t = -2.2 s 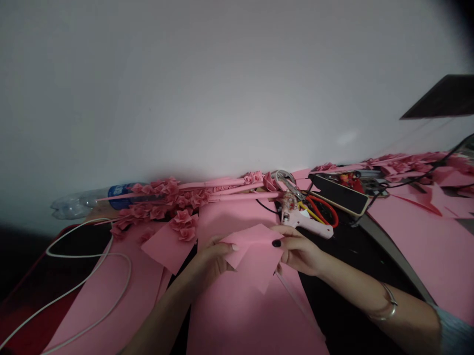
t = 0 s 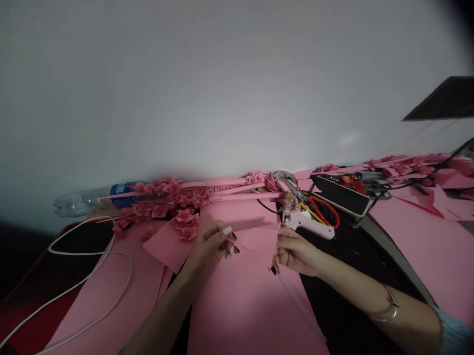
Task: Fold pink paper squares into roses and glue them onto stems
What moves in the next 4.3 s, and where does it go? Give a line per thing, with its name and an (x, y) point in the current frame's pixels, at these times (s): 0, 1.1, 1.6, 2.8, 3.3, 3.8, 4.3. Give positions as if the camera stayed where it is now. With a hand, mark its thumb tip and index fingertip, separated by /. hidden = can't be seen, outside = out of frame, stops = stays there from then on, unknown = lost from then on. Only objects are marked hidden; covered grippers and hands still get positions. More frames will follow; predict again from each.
pink paper square: (256, 244) (254, 244) (248, 237) (254, 240) (259, 251) (252, 232) (233, 210)
left hand: (234, 230)/(230, 240) (243, 254)/(251, 234) (241, 235)/(246, 248) unknown
right hand: (271, 240)/(274, 248) (268, 246)/(272, 256) (265, 244)/(264, 242) (282, 245)/(277, 243) (286, 242)/(267, 241) (286, 237)/(273, 232) (276, 241)/(264, 226)

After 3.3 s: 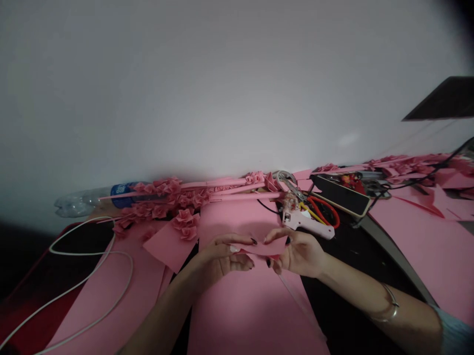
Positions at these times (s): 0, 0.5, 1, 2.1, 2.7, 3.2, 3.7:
pink paper square: (259, 250) (252, 232) (233, 210) (249, 227) (248, 219) (247, 230) (256, 242)
left hand: (237, 250)/(247, 242) (221, 224)/(222, 224) (206, 214)/(203, 219) (229, 231)/(230, 219) (238, 226)/(233, 230) (236, 230)/(237, 264) (251, 240)/(250, 262)
right hand: (286, 241)/(267, 241) (286, 237)/(273, 232) (276, 241)/(263, 226) (280, 230)/(276, 225) (271, 233)/(266, 246) (266, 241)/(256, 255) (265, 248)/(264, 255)

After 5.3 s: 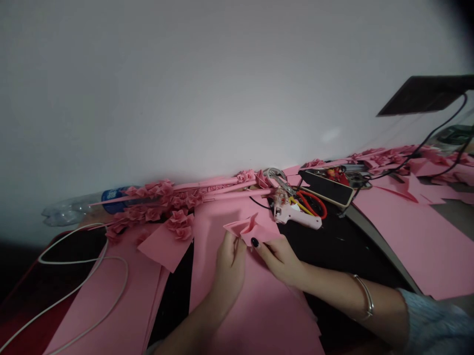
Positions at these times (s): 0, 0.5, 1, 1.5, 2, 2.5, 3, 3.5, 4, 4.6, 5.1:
pink paper square: (252, 229) (254, 229) (244, 223) (244, 224) (249, 231) (247, 233) (248, 242) stops
left hand: (243, 236)/(248, 223) (254, 234)/(255, 232) (244, 225)/(245, 229) (241, 225)/(240, 224) (246, 228)/(255, 226) (247, 235)/(248, 248) (253, 249)/(247, 264) (254, 248)/(247, 265) (253, 249)/(246, 264) (251, 240)/(252, 247) (250, 239)/(255, 238)
right hand: (253, 239)/(264, 258) (253, 239)/(260, 260) (255, 227)/(258, 220) (253, 230)/(260, 246) (247, 247)/(252, 265) (256, 235)/(256, 225) (253, 243)/(253, 245) (253, 243)/(255, 247) (253, 244)/(257, 247) (255, 235)/(257, 241) (258, 239)/(259, 244)

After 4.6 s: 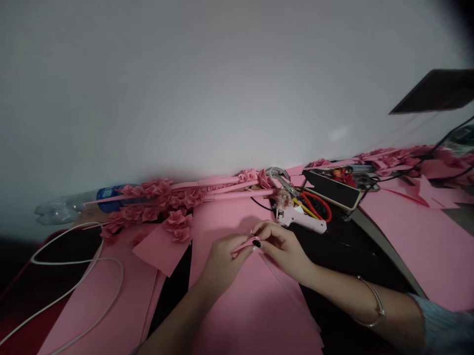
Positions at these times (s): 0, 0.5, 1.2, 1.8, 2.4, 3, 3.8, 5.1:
right hand: (256, 240)/(259, 246) (259, 243)/(260, 249) (260, 243)/(261, 252) (261, 243)/(261, 253) (261, 244)/(260, 253) (258, 246)/(260, 255) (256, 245)/(260, 255) (262, 230)/(272, 248)

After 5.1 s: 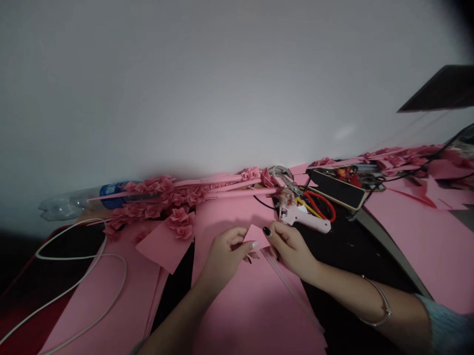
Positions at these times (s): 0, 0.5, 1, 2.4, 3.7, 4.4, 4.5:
pink paper square: (256, 238) (254, 240) (262, 264) (251, 251) (259, 240) stops
left hand: (257, 244)/(257, 240) (257, 243)/(246, 255) (257, 265)/(241, 274) (256, 247)/(244, 213) (259, 247)/(261, 253) (252, 241)/(246, 251) (251, 242)/(246, 251)
right hand: (265, 230)/(275, 247) (263, 234)/(273, 251) (258, 248)/(279, 259) (261, 244)/(277, 259) (260, 237)/(273, 252) (264, 232)/(267, 246) (264, 231)/(266, 240)

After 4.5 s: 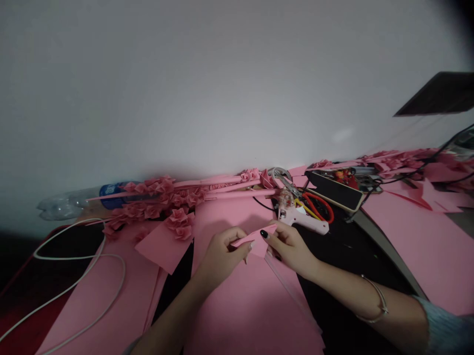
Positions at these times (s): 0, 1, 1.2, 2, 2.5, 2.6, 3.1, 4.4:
pink paper square: (256, 240) (249, 232) (249, 231) (246, 232) (246, 236) (246, 237) (244, 241) (254, 248)
left hand: (251, 242)/(246, 252) (247, 228)/(242, 245) (245, 225)/(240, 243) (246, 234)/(242, 214) (244, 229)/(243, 215) (244, 230)/(243, 216) (247, 238)/(247, 225) (257, 248)/(259, 238)
right hand: (263, 232)/(265, 241) (265, 229)/(263, 245) (265, 230)/(262, 247) (261, 244)/(248, 224) (265, 242)/(252, 224) (262, 244)/(251, 225) (259, 252)/(252, 254) (257, 238)/(267, 246)

